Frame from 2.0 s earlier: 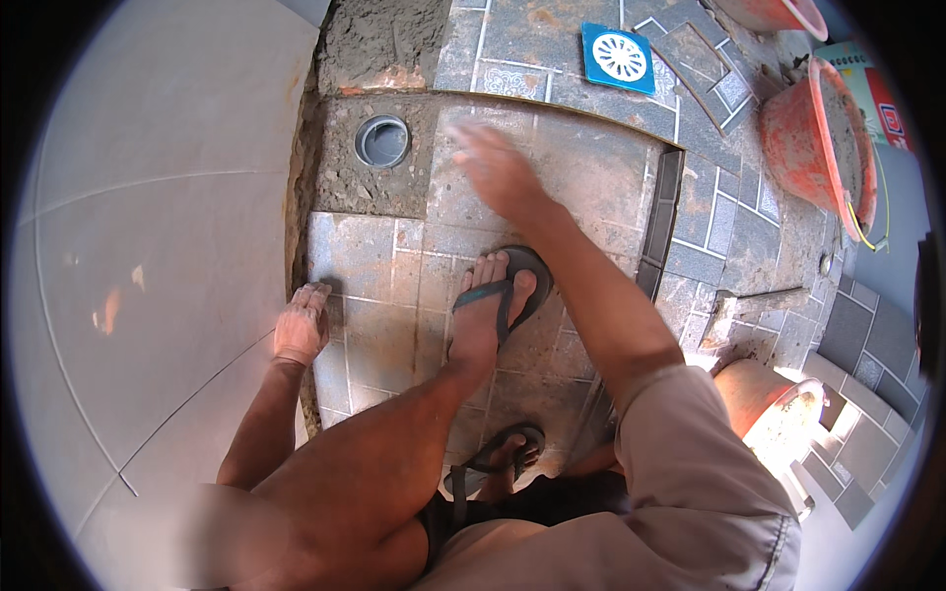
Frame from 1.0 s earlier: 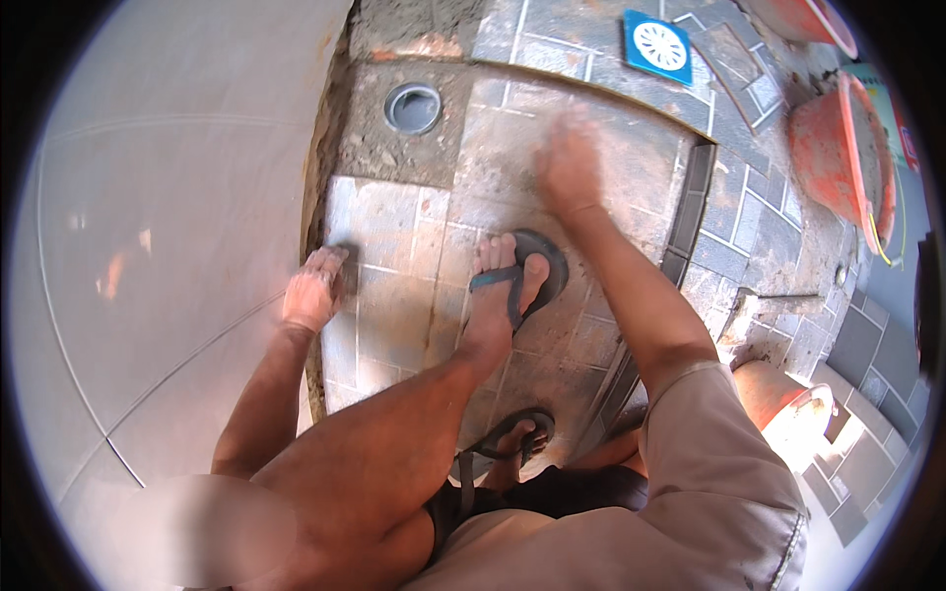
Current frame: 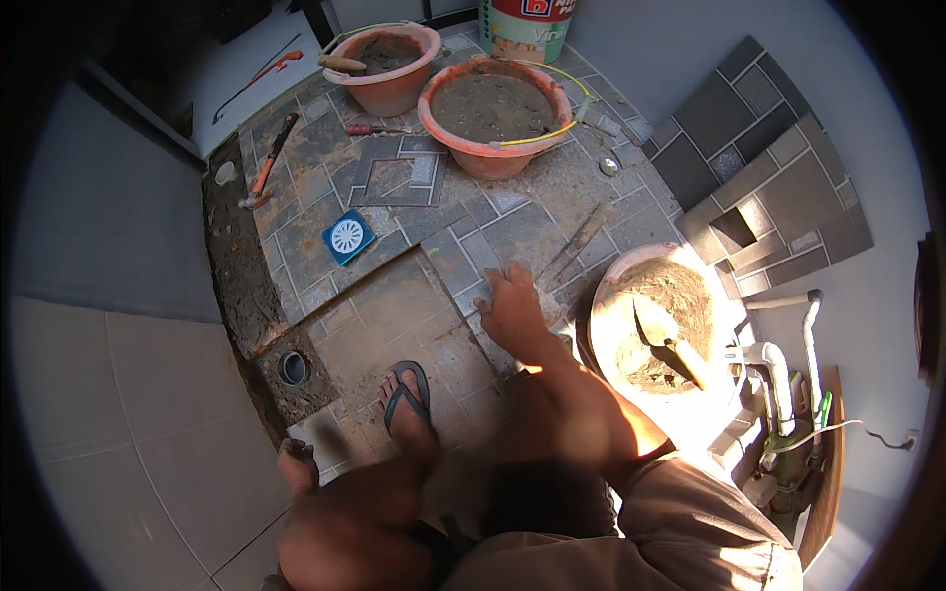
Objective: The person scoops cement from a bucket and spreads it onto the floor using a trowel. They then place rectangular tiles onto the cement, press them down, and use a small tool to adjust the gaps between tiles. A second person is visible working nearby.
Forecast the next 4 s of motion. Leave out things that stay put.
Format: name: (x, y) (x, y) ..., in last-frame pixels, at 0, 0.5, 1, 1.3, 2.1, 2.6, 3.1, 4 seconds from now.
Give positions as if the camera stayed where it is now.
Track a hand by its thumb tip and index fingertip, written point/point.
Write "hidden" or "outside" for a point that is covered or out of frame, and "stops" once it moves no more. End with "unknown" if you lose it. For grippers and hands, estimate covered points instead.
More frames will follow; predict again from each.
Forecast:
long grey tile strip: hidden hidden (658, 396) (656, 410) (767, 402) (426, 362) (416, 349) (382, 339)
left hand: (308, 443)/(304, 448) (241, 419)/(241, 429) (225, 345)/(226, 341) (373, 295)/(369, 286) (488, 390)/(507, 381) (389, 336)/(397, 337) (371, 316)/(380, 318) (341, 315)/(353, 322)
right hand: (477, 295)/(486, 271) (588, 424)/(593, 426) (616, 404)/(651, 398) (634, 424)/(667, 425) (662, 521)/(734, 491) (459, 413)/(466, 396) (462, 381)/(460, 381) (470, 356)/(471, 338)

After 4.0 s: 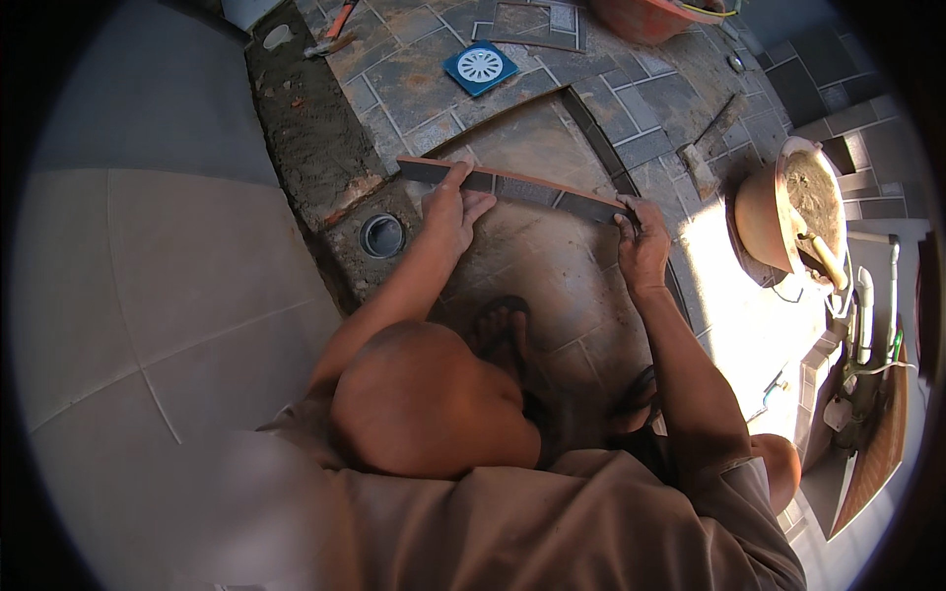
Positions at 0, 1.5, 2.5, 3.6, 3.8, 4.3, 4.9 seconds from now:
long grey tile strip: (517, 189) (483, 132) (471, 128) (477, 130) (475, 132) (477, 134) (481, 140)
left hand: (463, 156)/(467, 173) (445, 144)/(446, 152) (440, 130)/(450, 130) (434, 155)/(434, 163) (435, 157)/(431, 165) (434, 160)/(417, 172) (429, 171)/(389, 190)
right hand: (627, 217)/(633, 195) (635, 258)/(641, 239) (608, 264)/(606, 249) (604, 262)/(604, 249) (599, 259)/(599, 249) (588, 263)/(587, 253) (584, 252)/(582, 241)

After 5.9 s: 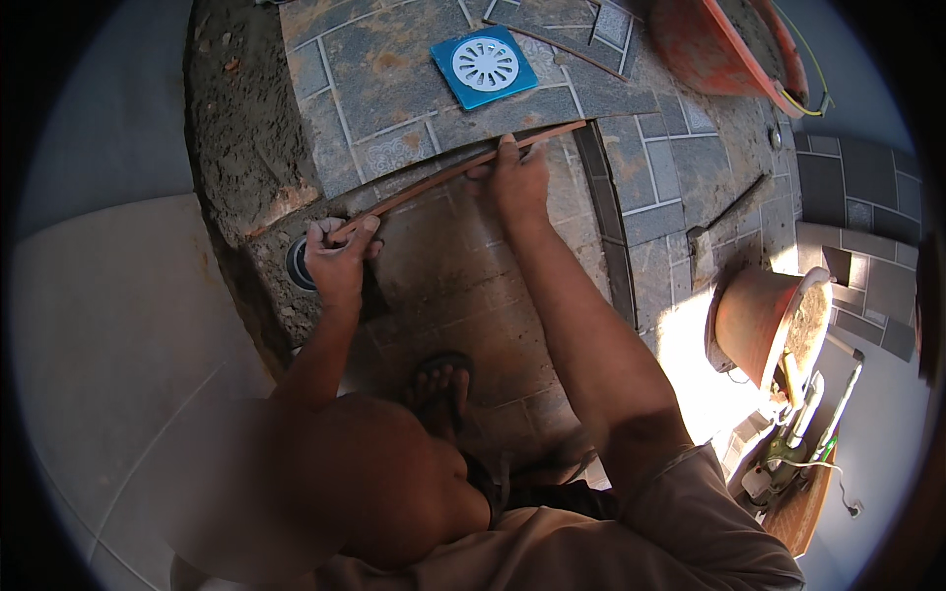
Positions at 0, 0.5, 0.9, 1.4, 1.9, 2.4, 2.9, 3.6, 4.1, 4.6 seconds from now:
long grey tile strip: (452, 173) (452, 165) (444, 167) (461, 163) (454, 152) (478, 223) (540, 280) (503, 302) (515, 300) (468, 301)
left hand: (368, 219)/(343, 226) (360, 212)/(347, 221) (359, 231)/(339, 237) (372, 233)/(347, 237) (364, 213)/(336, 219) (416, 310)/(389, 242) (500, 358)/(549, 310) (489, 358)/(528, 307) (491, 358)/(530, 304) (468, 345)/(490, 295)
right hand: (504, 136)/(514, 142) (527, 129)/(559, 137) (518, 130)/(544, 140) (502, 137)/(540, 140) (493, 133)/(523, 139) (497, 203)/(515, 201) (606, 271)/(630, 251) (647, 316)/(653, 303) (679, 429)/(679, 422) (702, 465)/(715, 455)

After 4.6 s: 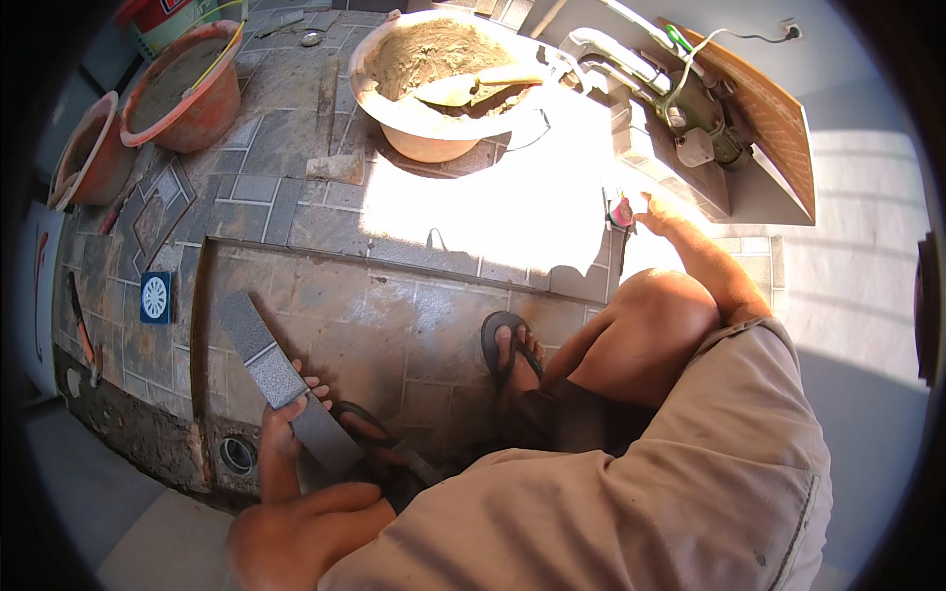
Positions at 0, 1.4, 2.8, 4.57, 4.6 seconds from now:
long grey tile strip: (281, 381) (343, 350) (317, 342) (238, 315) (236, 312)
left hand: (304, 401)/(299, 362) (365, 374)/(367, 361) (369, 373)/(380, 370) (259, 380)/(248, 369) (256, 381)/(245, 370)
right hand: (641, 215)/(641, 194) (307, 289)/(292, 266) (230, 311)/(219, 285) (335, 328)/(333, 301) (341, 329)/(339, 303)

